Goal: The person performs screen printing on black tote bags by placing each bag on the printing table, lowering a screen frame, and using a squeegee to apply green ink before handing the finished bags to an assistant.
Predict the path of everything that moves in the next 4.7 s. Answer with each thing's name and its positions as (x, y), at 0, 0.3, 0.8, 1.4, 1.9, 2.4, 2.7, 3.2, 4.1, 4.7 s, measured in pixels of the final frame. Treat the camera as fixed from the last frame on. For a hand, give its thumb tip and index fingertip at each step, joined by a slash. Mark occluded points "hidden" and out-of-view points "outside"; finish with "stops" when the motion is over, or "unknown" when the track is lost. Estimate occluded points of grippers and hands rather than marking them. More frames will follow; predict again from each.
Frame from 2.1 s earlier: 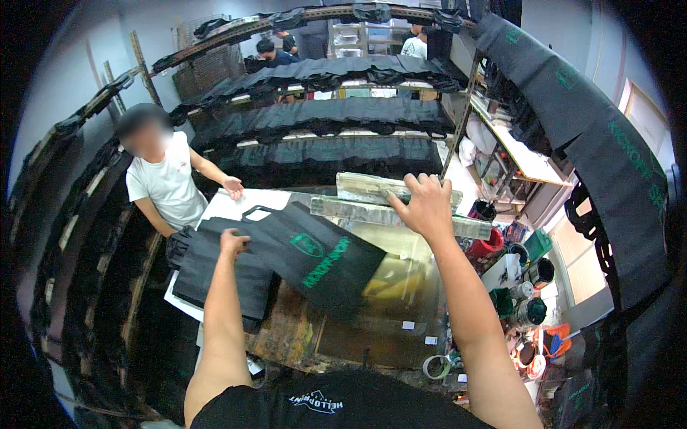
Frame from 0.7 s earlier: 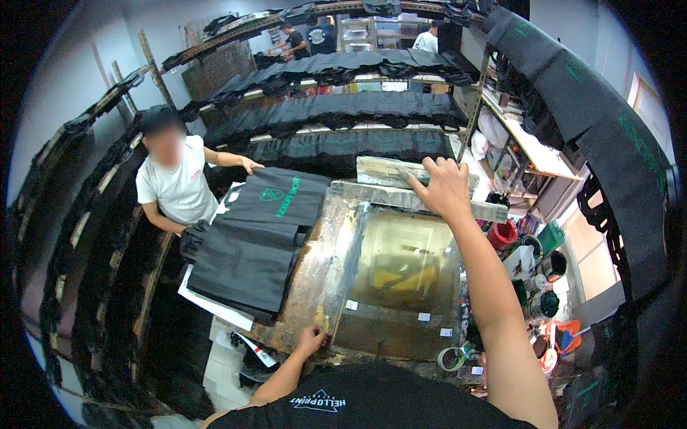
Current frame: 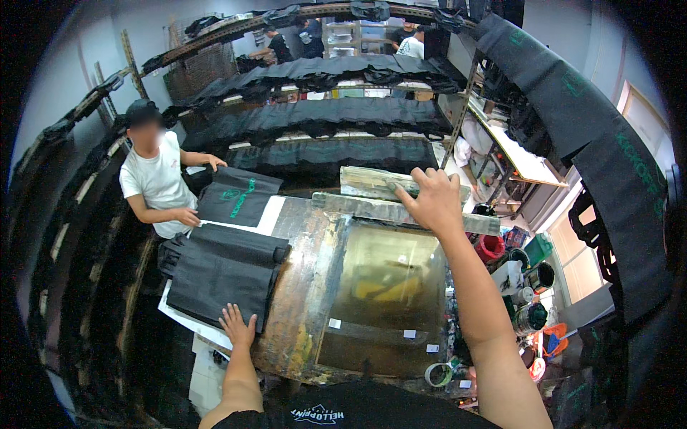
wooden screen printing frame: (404, 213) (404, 214) (406, 217) (407, 213) (405, 222) (406, 215) (405, 218) (404, 218) (388, 273) (389, 275)
wooden squeegee: (401, 184) (402, 186) (403, 189) (403, 187) (400, 195) (403, 192) (401, 195) (398, 197) (384, 299) (383, 313)
black tote bag: (225, 275) (225, 275) (223, 278) (307, 287) (384, 296) (378, 272) (386, 281) (384, 285) hidden hidden
left hand: (255, 314)/(233, 303) (258, 319)/(236, 303) (245, 311)/(234, 303) (356, 301)/(351, 294) (397, 361)/(394, 328) (386, 338)/(385, 305) (398, 352)/(396, 316) (400, 357)/(399, 322) (309, 308)/(332, 314) (306, 310)/(330, 318)
right hand: (400, 189)/(419, 182) (399, 192)/(418, 183) (400, 195)/(418, 186) (397, 190)/(417, 181) (394, 196)/(415, 181) (395, 185)/(422, 181) (393, 186)/(421, 182) (392, 191)/(421, 185) (401, 307)/(396, 289) (398, 321)/(394, 306)

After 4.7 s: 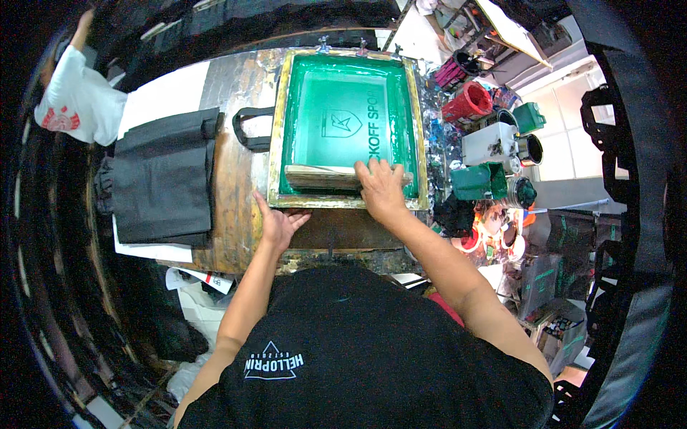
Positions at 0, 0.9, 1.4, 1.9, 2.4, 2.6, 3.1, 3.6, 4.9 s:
wooden squeegee: (347, 177) (349, 67) (348, 61) (347, 73) (346, 70) (348, 78) (343, 125) (340, 187) (345, 186)
left hand: (253, 192)/(285, 190) (255, 197)/(289, 200) (257, 196)/(293, 224) (301, 111)/(289, 110) (336, 75)/(315, 67) (330, 82)/(316, 73) (328, 133)/(310, 122) (316, 198)/(307, 182) (280, 210)/(264, 189)
right hand: (367, 185)/(360, 166) (366, 69)/(357, 54) (365, 69)/(359, 50) (363, 76)/(356, 65) (369, 82)/(370, 74) (371, 87)/(371, 79) (372, 132)/(370, 125) (372, 189)/(368, 186) (369, 198)/(359, 179)

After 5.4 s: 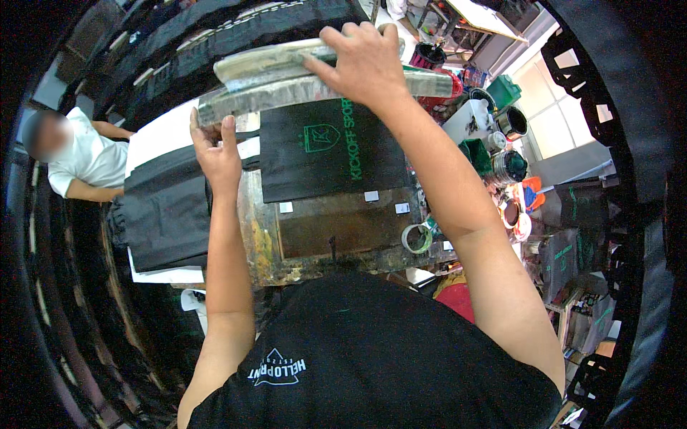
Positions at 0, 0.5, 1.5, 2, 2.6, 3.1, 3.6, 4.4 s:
wooden screen printing frame: (327, 94) (322, 73) (321, 79) (330, 72) (344, 57) (341, 54) (332, 58) (337, 53)
wooden squeegee: (307, 60) (303, 36) (306, 50) (310, 46) (319, 29) (317, 25) stops
black tote bag: (333, 148) (332, 145) (208, 163) stops
black tote bag: (166, 212) (166, 212) (166, 212) (166, 212) (166, 212) (166, 212) (172, 203) (183, 186)
left hand: (234, 119)/(206, 109) (281, 191)/(268, 191) (254, 246)/(232, 244) (288, 254)/(238, 244) (263, 248)/(240, 241) (217, 243)/(194, 232) unknown
right hand: (310, 64)/(330, 43) (306, 31)/(333, 16) (310, 53)/(338, 41) (314, 49)/(341, 36) (331, 31)/(351, 15) (332, 27)/(350, 11) (319, 25)/(346, 15) (324, 22)/(346, 12)

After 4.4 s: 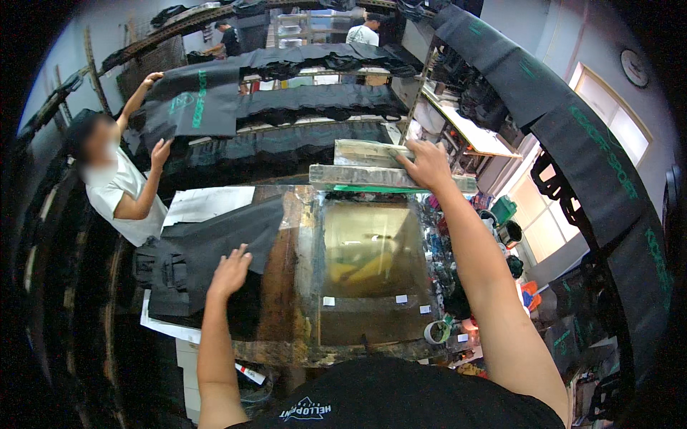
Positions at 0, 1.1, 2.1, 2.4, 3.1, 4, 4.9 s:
wooden screen printing frame: (392, 180) (387, 179) (391, 180) (392, 184) (391, 189) (382, 228) (372, 244)
wooden squeegee: (386, 156) (389, 152) (388, 155) (388, 160) (389, 165) (381, 247) (374, 270)
black tote bag: (231, 257) (364, 245) (371, 251) (372, 252) (372, 252) hidden hidden
left hand: (250, 260)/(247, 251) (378, 310)/(371, 277) (395, 327)/(386, 293) (396, 338)/(389, 305) (339, 324)/(334, 319) (287, 262)/(319, 266) (298, 293)/(310, 305)
right hand: (397, 157)/(409, 150) (390, 141)/(409, 146) (399, 156)/(410, 149) (397, 159)/(411, 154) (394, 166)/(408, 158) (388, 257)/(399, 237) (395, 272)/(390, 263)

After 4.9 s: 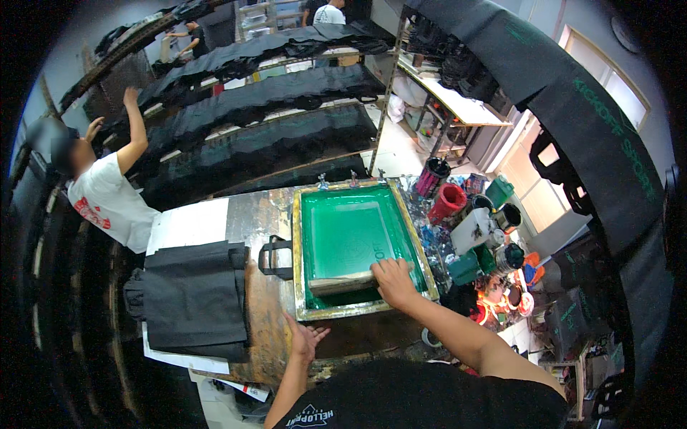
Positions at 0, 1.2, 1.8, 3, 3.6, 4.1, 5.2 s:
wooden squeegee: (360, 280) (357, 282) (347, 208) (343, 195) (340, 199) (345, 210) (361, 303)
left hand: (283, 313)/(301, 317) (287, 314)/(313, 316) (284, 321)/(312, 326) (332, 212)/(322, 218) (336, 205)/(321, 196) (335, 216)/(320, 210) (347, 313)/(333, 303)
right hand: (382, 279)/(376, 271) (379, 287)/(373, 270) (361, 215)/(356, 197) (359, 196)/(356, 189) (360, 197)/(352, 191) (369, 214)/(366, 206) (391, 304)/(385, 295)

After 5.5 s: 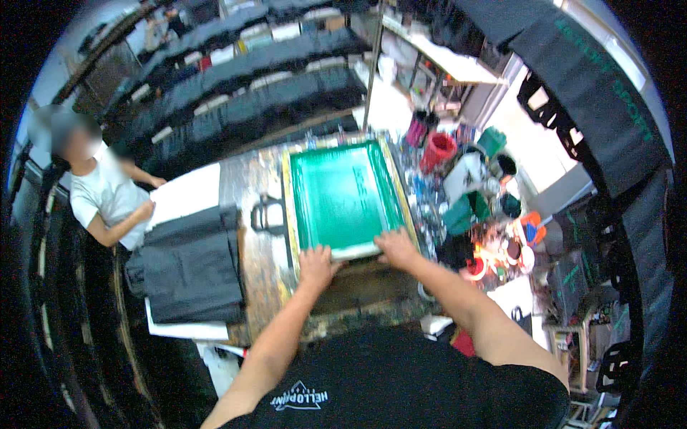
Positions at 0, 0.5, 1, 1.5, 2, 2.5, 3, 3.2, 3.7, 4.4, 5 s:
wooden screen printing frame: (347, 202) (347, 202) (351, 200) (357, 195) (357, 156) (352, 138) (348, 134) (357, 137) (359, 141) (362, 138) (358, 135)
wooden squeegee: (354, 252) (359, 251) (361, 252) (363, 231) (349, 130) (344, 103) (340, 102) (347, 109) (350, 116) (350, 113) (348, 109)
black tote bag: hidden hidden hidden hidden (342, 215) (353, 210) (308, 208) (267, 220) (212, 219) stops
black tote bag: (191, 268) (191, 268) (191, 268) (191, 268) (191, 268) (191, 268) (191, 268) (191, 268) (191, 268) (193, 260) (197, 252)
left hand: (341, 263)/(326, 253) (333, 279)/(304, 253) (315, 285)/(299, 265) (317, 268)/(296, 245) (283, 181)/(259, 169) (307, 260)/(289, 252) (231, 214)/(234, 219) (189, 230)/(194, 232) (219, 292)/(211, 289) (226, 292)/(206, 283) (222, 265)/(220, 257)
right hand: (381, 261)/(377, 242) (359, 258)/(353, 246) (360, 263)/(353, 250) (363, 239)/(356, 223) (335, 140)/(353, 120) (328, 108)/(351, 97) (324, 107)/(346, 96) (333, 114)/(355, 103) (335, 122)/(356, 109) (336, 118)/(357, 105) (336, 111)/(356, 101)

